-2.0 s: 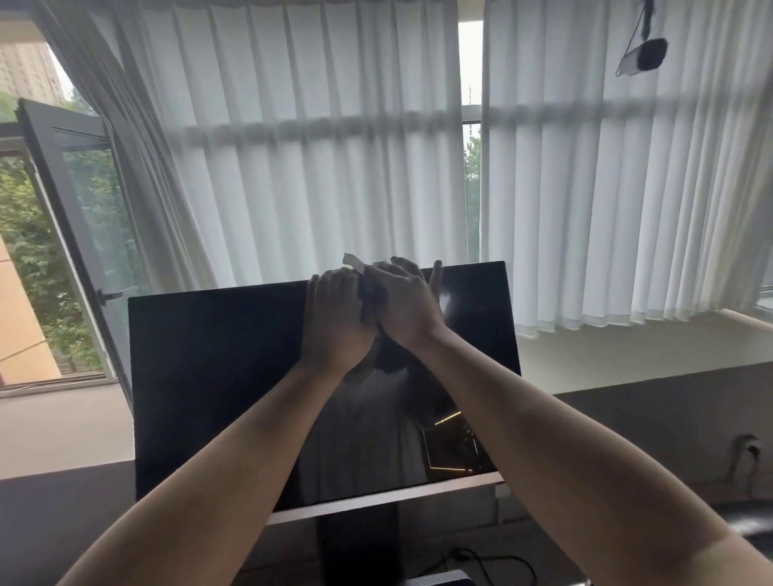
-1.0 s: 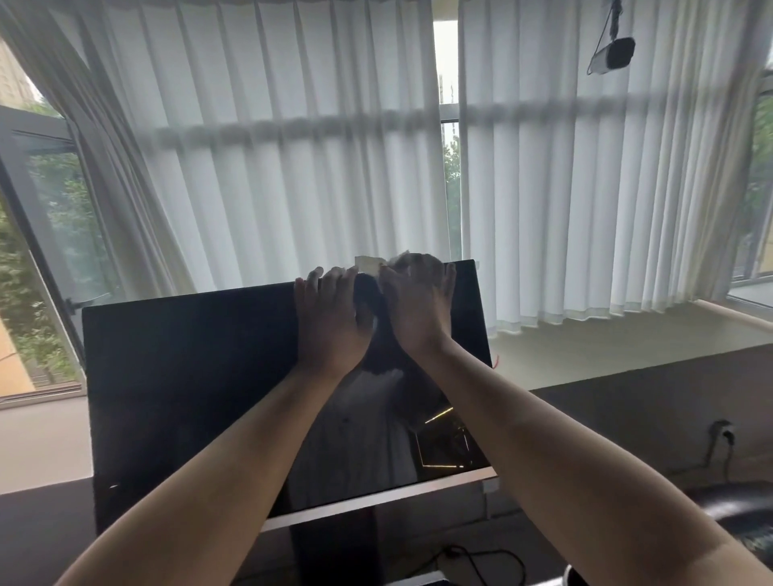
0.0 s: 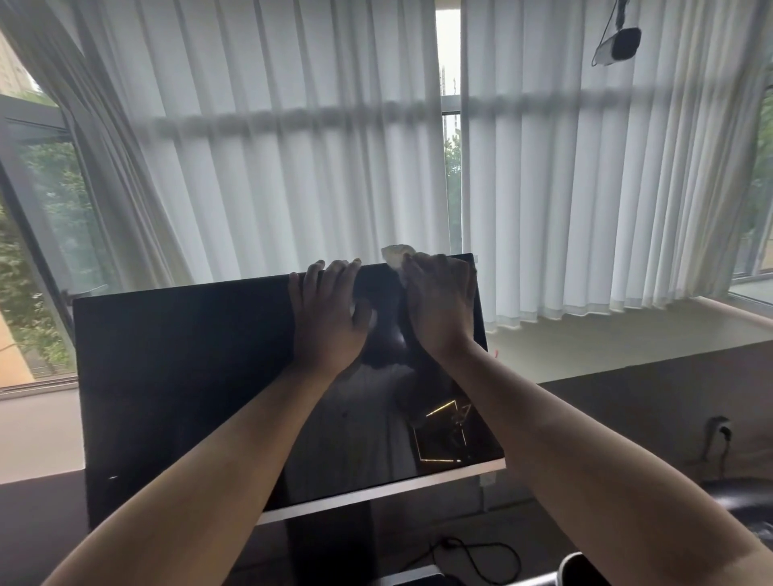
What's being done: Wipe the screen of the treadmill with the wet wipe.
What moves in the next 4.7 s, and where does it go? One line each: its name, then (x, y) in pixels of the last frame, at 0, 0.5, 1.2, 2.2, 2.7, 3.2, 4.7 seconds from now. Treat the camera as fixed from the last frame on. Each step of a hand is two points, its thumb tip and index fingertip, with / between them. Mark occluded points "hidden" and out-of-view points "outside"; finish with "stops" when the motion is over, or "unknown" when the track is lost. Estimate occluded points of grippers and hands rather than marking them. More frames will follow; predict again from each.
white wet wipe: (399, 255) (388, 258) (475, 251) (475, 288) (476, 260) (477, 255) (480, 269)
left hand: (359, 299)/(353, 265) (377, 296)/(368, 262) (434, 305)/(435, 262) (445, 302)/(449, 264) (443, 305)/(446, 265) (444, 306)/(446, 265) (445, 311)/(446, 269)
right hand: (415, 275)/(409, 272) (403, 275)/(401, 273) (474, 270)/(465, 273) (475, 286)/(467, 304) (472, 269)/(463, 278) (470, 268)/(469, 265) (476, 278)/(466, 294)

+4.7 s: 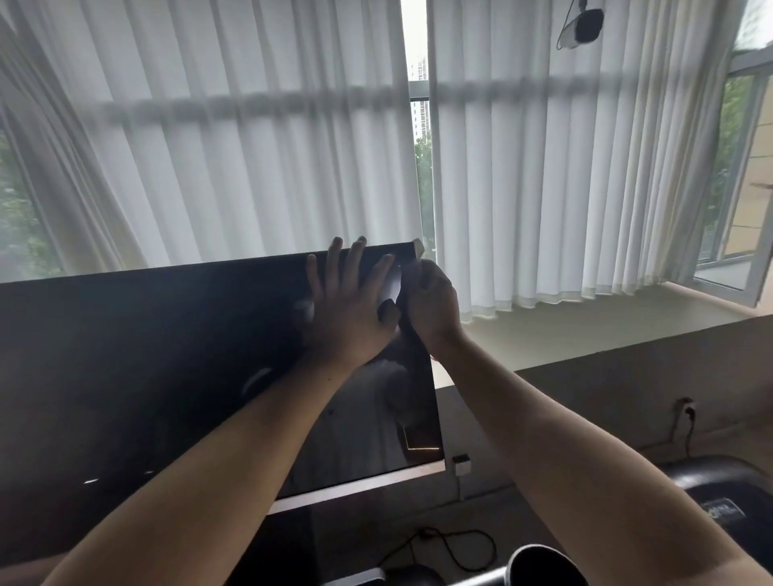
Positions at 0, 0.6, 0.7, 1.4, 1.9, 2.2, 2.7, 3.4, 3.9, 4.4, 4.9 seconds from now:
white wet wipe: (418, 254) (414, 255) (416, 270) (415, 278) (418, 263) (421, 314) (418, 295) (421, 307) (421, 301) (429, 363) (427, 361)
left hand: (382, 300)/(381, 255) (422, 431)/(400, 330) (423, 431)/(398, 329) (421, 378)/(376, 301) (419, 376)/(376, 301) (421, 376)/(376, 302) (422, 372)/(377, 302) (419, 373)/(376, 304) (413, 391)/(382, 326) (411, 391)/(381, 332) (404, 408)/(380, 346)
right hand: (413, 264)/(405, 281) (404, 264)/(397, 275) (408, 276)/(399, 290) (406, 282)/(399, 292) (406, 277)/(400, 279) (411, 322)/(407, 329) (411, 301)/(406, 316) (410, 309)/(406, 324) (417, 311)/(424, 303) (421, 364)/(420, 359) (421, 369)/(423, 372)

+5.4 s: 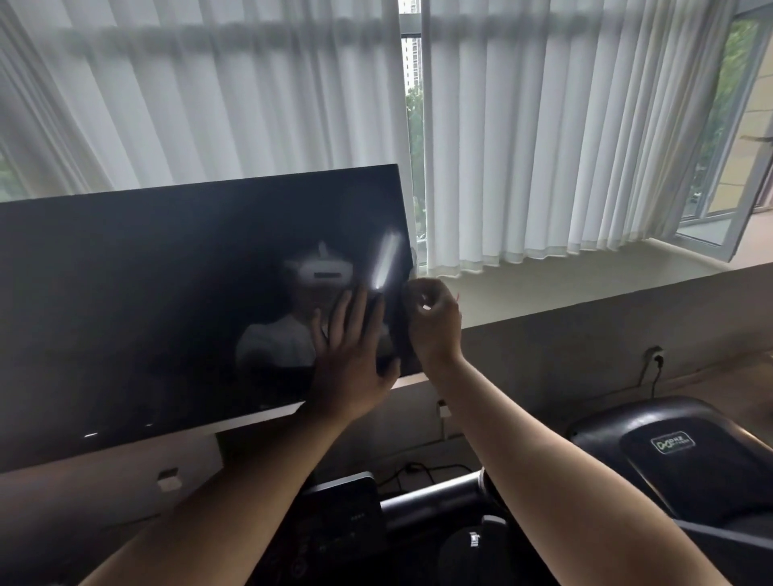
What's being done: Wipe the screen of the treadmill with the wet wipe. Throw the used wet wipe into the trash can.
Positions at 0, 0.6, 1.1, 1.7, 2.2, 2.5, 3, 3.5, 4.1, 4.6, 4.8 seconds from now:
white wet wipe: (414, 280) (423, 334) (420, 374) (333, 437) outside outside hidden hidden hidden hidden hidden
left hand: (392, 358)/(374, 296) (390, 365)/(370, 311) (391, 372)/(372, 320) (322, 439)/(330, 398) outside outside unknown
right hand: (412, 296)/(408, 292) (430, 349)/(415, 339) (430, 383)/(420, 375) (339, 427)/(339, 419) outside outside unknown

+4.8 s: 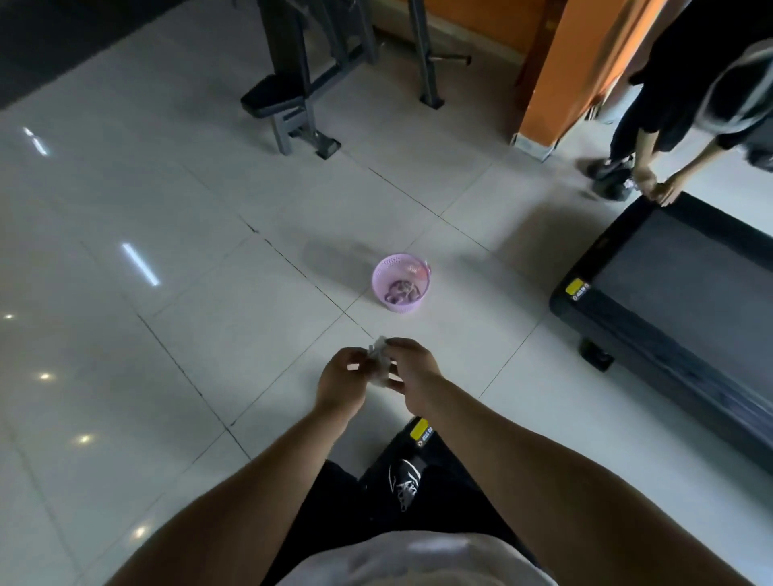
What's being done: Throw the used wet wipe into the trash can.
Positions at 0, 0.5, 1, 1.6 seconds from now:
white wet wipe: (378, 362) (386, 257) (396, 240) (401, 241)
left hand: (381, 358)/(374, 359) (387, 255)/(388, 252) (393, 238)/(395, 238) (397, 242)/(406, 243)
right hand: (378, 357)/(376, 345) (398, 259)/(395, 254) (396, 245)/(398, 242) (403, 247)/(406, 249)

